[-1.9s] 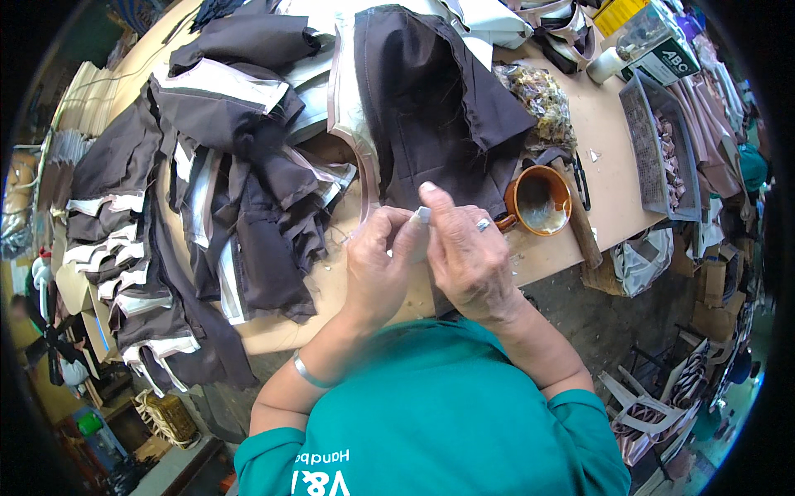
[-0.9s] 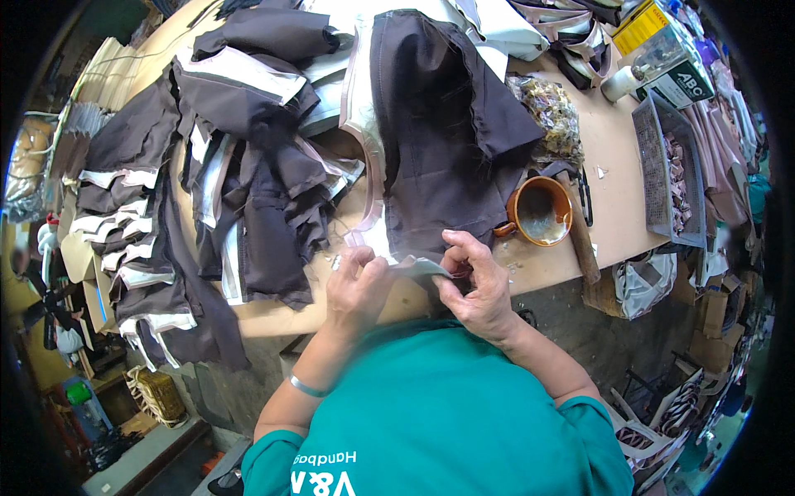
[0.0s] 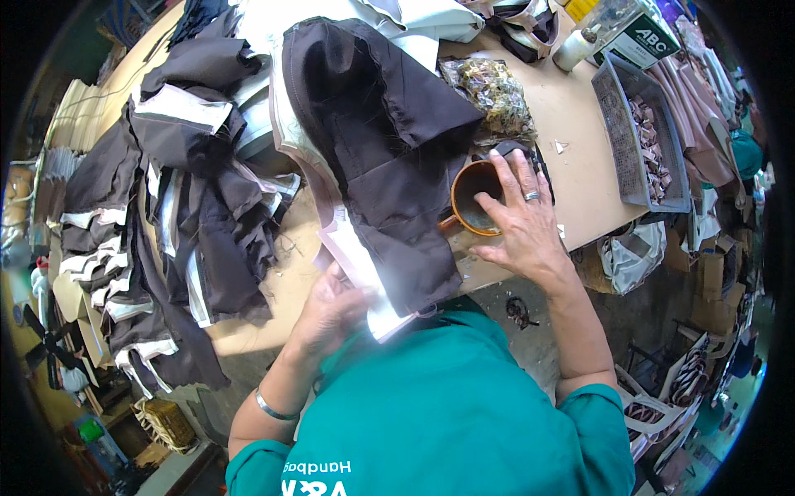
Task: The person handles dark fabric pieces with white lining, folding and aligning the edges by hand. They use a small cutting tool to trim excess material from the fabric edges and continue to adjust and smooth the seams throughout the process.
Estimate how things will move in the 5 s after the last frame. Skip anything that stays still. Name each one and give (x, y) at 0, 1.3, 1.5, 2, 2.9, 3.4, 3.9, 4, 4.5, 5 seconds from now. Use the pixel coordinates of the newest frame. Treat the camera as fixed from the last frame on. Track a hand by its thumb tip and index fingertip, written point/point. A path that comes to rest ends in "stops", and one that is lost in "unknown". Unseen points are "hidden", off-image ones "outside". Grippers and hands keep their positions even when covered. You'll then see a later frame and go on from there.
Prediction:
dark fabric piece with white lining: (373, 161) (368, 153) (369, 153) (371, 151) (381, 142) (380, 179) (380, 164) stops
left hand: (373, 286)/(369, 263) (376, 251)/(382, 231) (380, 252)/(386, 234) (377, 249)/(384, 232) (387, 242)/(349, 187) (353, 262)/(347, 227) (433, 218)/(435, 208) (439, 222)/(437, 204) (405, 207)/(406, 197) (419, 210)/(417, 200)
right hand: (482, 249)/(487, 208) (410, 370)/(416, 293) (431, 374)/(424, 287) (436, 359)/(434, 281) (490, 249)/(489, 205) (514, 255)/(526, 228) (455, 244)/(456, 189) (457, 238)/(465, 192) (455, 214)/(477, 159) (451, 213)/(451, 182)

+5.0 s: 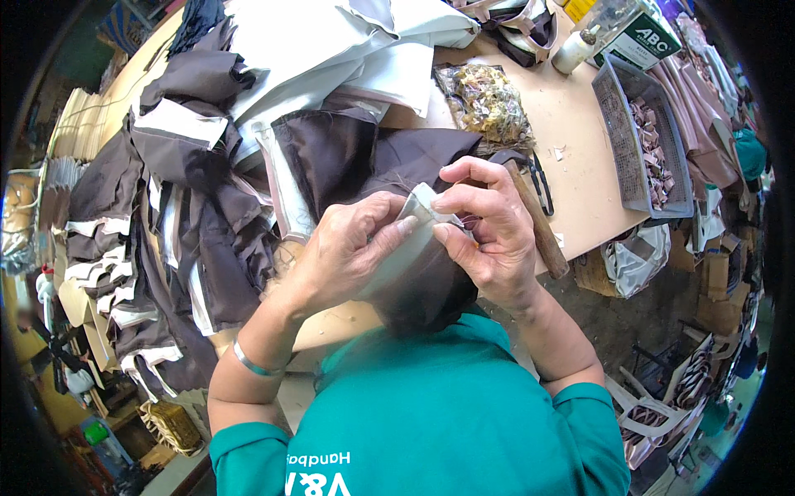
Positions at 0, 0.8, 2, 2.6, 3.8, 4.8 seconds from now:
dark fabric piece with white lining: (370, 180) (373, 186) (383, 190) (349, 187) (119, 116) (102, 172)
left hand: (411, 227)/(410, 216) (409, 242)/(429, 231) (387, 255)/(418, 219) (402, 253)/(419, 211) (55, 193)/(60, 181) (152, 129)/(139, 100)
right hand: (443, 230)/(440, 201) (448, 282)/(438, 223) (446, 304)/(451, 238) (448, 249)/(460, 172) (330, 126)/(329, 88) (339, 263)/(337, 239)

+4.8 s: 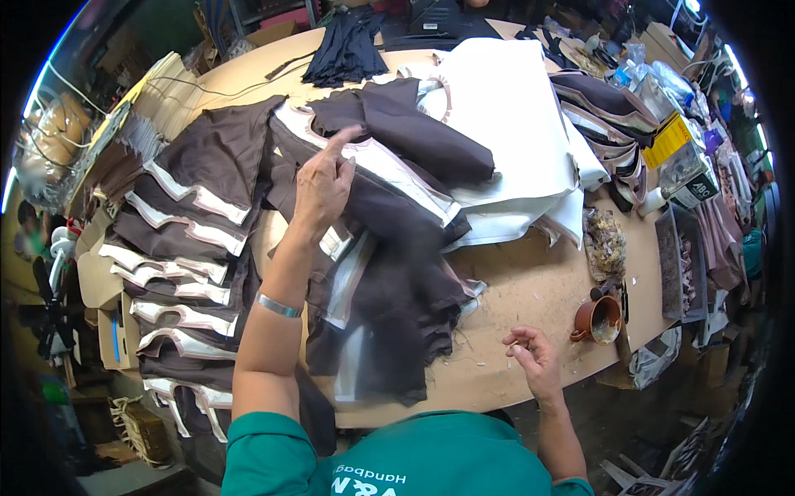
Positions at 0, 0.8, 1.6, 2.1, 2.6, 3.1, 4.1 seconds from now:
dark fabric piece with white lining: (373, 188) (397, 202) (366, 222) (418, 238) (428, 252) stops
left hand: (350, 162)/(350, 121) (415, 195)/(406, 165) (336, 283)/(305, 266) (451, 290)/(413, 234) (501, 353)/(486, 319) (500, 356)/(482, 319) (497, 352)/(473, 308)
right hand: (514, 350)/(513, 331) (528, 349)/(522, 335) (487, 326)/(481, 299) (526, 343)/(550, 294) (513, 336)/(525, 307) (507, 340)/(515, 312) (509, 335)/(514, 310)

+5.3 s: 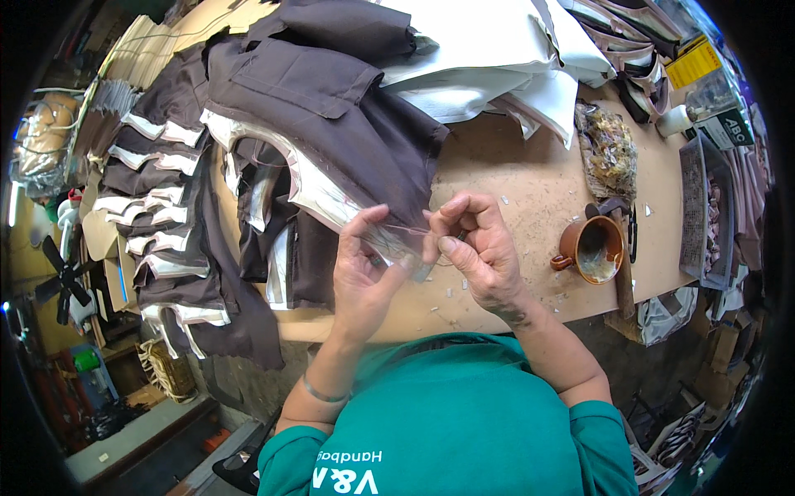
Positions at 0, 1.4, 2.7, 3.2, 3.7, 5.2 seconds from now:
black thread snips: (634, 233) (669, 240) (447, 246) (464, 263) (459, 240) (446, 241)
left hand: (413, 260)/(385, 208) (381, 256)/(383, 256) (383, 291)/(383, 272) (400, 280)/(389, 254) (403, 286)/(394, 255) (383, 300)/(388, 296)
right hand: (442, 246)/(443, 203) (665, 237)/(675, 208) (433, 256)/(448, 199) (462, 276)/(464, 228) (474, 253)/(470, 231) (430, 256)/(428, 208)

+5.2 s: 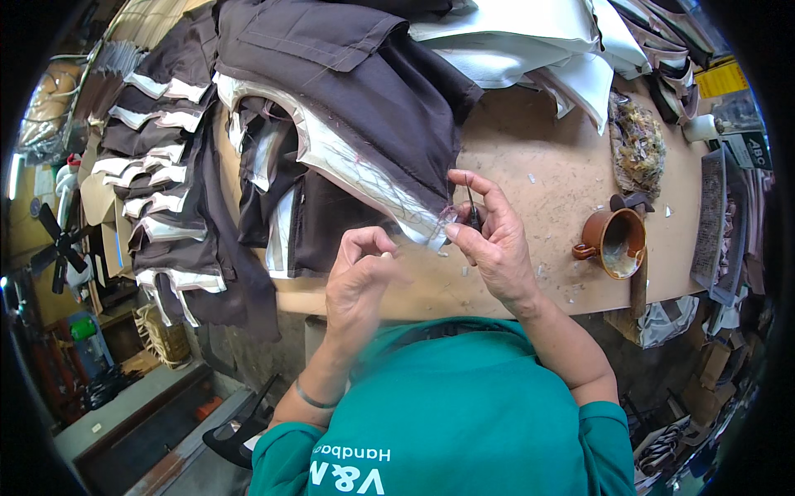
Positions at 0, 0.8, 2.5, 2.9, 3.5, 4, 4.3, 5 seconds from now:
dark fabric piece with white lining: (348, 105) (349, 107) (348, 105) (348, 105) (348, 105) (344, 91) (341, 88) (336, 89)
black thread snips: (473, 216) (474, 228) (592, 280) (581, 258) (535, 208) (542, 228) stops
left hand: (396, 275)/(402, 271) (431, 275)/(419, 275) (553, 311)/(558, 289) (471, 281)/(476, 273) (354, 258)/(349, 249) (344, 230)/(332, 208) (388, 216)/(362, 188) (376, 184)/(319, 131)
right hand: (452, 230)/(453, 177) (444, 243)/(447, 189) (565, 283)/(585, 230) (559, 247)/(563, 208) (540, 211)/(550, 165) (436, 217)/(433, 159) (435, 219)/(439, 157) (453, 226)/(449, 178)

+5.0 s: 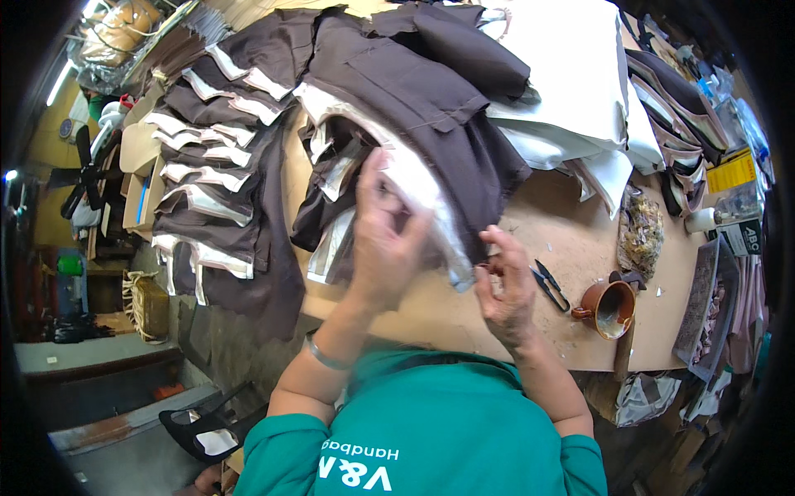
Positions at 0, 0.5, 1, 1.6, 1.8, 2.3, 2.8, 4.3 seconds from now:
dark fabric piece with white lining: (416, 136) (442, 153) (438, 165) (440, 160) (439, 158) (434, 156) (433, 152) (441, 153)
left hand: (438, 221)/(404, 166) (480, 320)/(509, 294) (448, 339)/(484, 267) (462, 332)/(493, 266) (465, 329)/(486, 257) (472, 321)/(490, 253) (483, 313)/(490, 248) (497, 301)/(512, 251)
right hand: (483, 270)/(492, 230) (520, 324)/(545, 289) (489, 329)/(498, 305) (486, 335)/(498, 303) (479, 327)/(497, 289) (484, 305)/(503, 254) (484, 302)/(508, 242) (507, 308)/(520, 269)

